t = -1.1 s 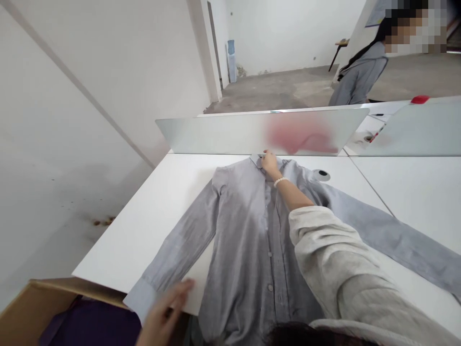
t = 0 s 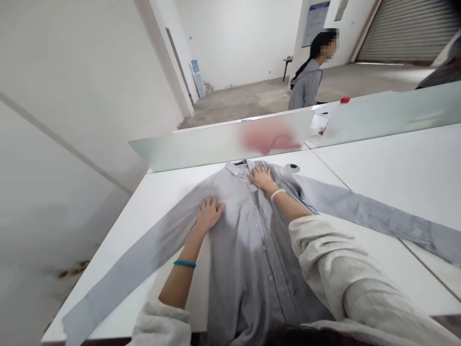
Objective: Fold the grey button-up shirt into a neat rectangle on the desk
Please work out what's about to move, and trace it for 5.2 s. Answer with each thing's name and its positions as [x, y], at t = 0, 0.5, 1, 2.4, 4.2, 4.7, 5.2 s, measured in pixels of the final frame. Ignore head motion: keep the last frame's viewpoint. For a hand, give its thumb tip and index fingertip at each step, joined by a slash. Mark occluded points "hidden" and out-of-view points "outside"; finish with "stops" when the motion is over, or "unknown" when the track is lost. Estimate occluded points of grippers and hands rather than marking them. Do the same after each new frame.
grey button-up shirt: [252, 240] [250, 227] [261, 234] [264, 241] [259, 229] [255, 223] [256, 229]
left hand: [222, 208]/[214, 198] [218, 202]/[211, 188] [218, 229]/[221, 221] [197, 328]/[201, 307] [254, 170]/[250, 171] [243, 162]/[239, 161] [247, 191]/[246, 189]
right hand: [248, 176]/[251, 168] [247, 169]/[251, 163] [280, 219]/[272, 206] [396, 294]/[374, 265] [267, 245]/[260, 225] stops

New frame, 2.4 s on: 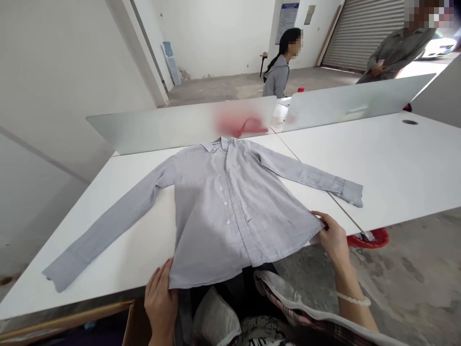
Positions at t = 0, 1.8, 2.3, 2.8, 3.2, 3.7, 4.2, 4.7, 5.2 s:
grey button-up shirt: [230, 204] [229, 200] [226, 195] [225, 197] [227, 200] stops
left hand: [169, 279]/[172, 259] [226, 151]/[223, 152] [216, 143]/[213, 143] [217, 165]/[217, 164] [225, 265]/[227, 248] [213, 271]/[220, 250] [205, 276]/[222, 258] [205, 266]/[210, 247] [232, 276]/[239, 251]
right hand: [321, 228]/[311, 213] [234, 209]/[229, 194] [234, 211]/[229, 194] [234, 210]/[229, 195] [248, 220]/[248, 217] [269, 262]/[254, 250] [249, 265]/[235, 252] [240, 278]/[230, 262] [306, 241]/[295, 222]

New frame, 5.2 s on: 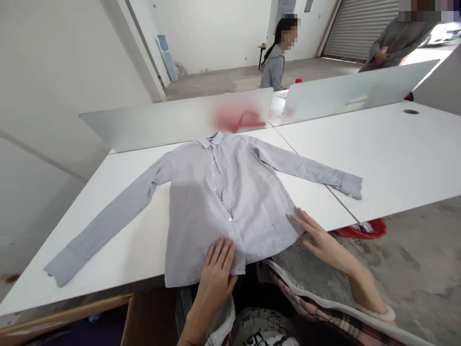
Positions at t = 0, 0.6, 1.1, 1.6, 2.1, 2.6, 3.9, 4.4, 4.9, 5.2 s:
left hand: [229, 269]/[235, 244] [228, 264]/[233, 241] [237, 270]/[240, 246] [236, 242]/[238, 238] [235, 238]/[236, 241] [235, 239]/[238, 230] [241, 224]/[238, 208] [241, 223]/[239, 208] [239, 225]/[239, 208] [233, 234]/[234, 212]
right hand: [302, 234]/[291, 215] [319, 226]/[311, 216] [288, 225]/[275, 219] [212, 148]/[212, 149] [209, 145]/[210, 145] [209, 137]/[208, 138] [213, 145]/[211, 140] [258, 154]/[260, 145] unknown

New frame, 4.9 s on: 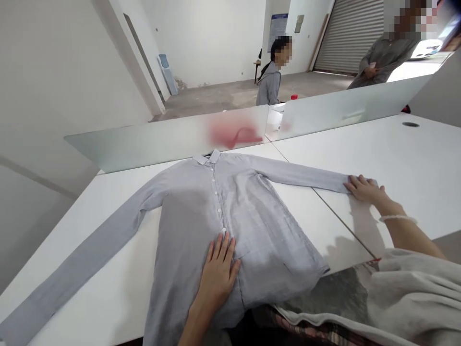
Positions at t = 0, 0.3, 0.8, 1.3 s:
left hand: [236, 262]/[235, 240] [229, 275]/[229, 247] [192, 191]/[185, 183] [190, 187]/[186, 185]

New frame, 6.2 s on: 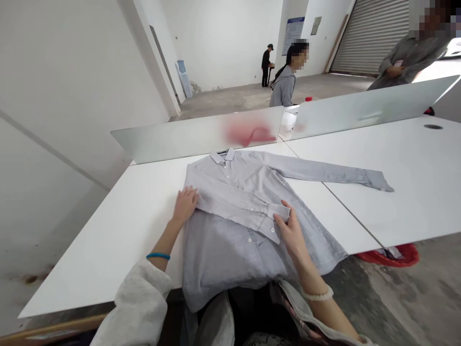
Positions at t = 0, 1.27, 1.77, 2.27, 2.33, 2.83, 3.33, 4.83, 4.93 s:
grey button-up shirt: [238, 213] [239, 216] [240, 216] [240, 216] [241, 215] [247, 229] [237, 220] [237, 216] [239, 216]
left hand: [199, 196]/[199, 191] [193, 199]/[186, 190] [192, 200]/[188, 192] [192, 199]/[188, 192] [191, 199]/[189, 192] [190, 214]/[201, 211] [196, 243]/[197, 237] [214, 244]/[208, 229] [214, 245]/[208, 230]

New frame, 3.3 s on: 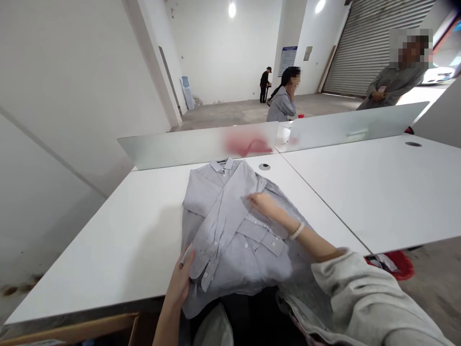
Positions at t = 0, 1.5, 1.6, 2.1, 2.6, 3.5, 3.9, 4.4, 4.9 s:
grey button-up shirt: [234, 226] [235, 222] [236, 223] [236, 219] [239, 214] [239, 222] [242, 226] stops
left hand: [194, 247]/[195, 241] [211, 249]/[206, 235] [211, 250]/[206, 235] [213, 242]/[207, 229] [214, 239]/[208, 227] [191, 284]/[181, 274] [181, 289]/[174, 284] [178, 306]/[172, 299] [177, 307]/[172, 287]
right hand: [252, 201]/[247, 200] [246, 176]/[247, 172] [245, 178]/[246, 172] [245, 174]/[246, 169] [252, 209]/[246, 198] unknown

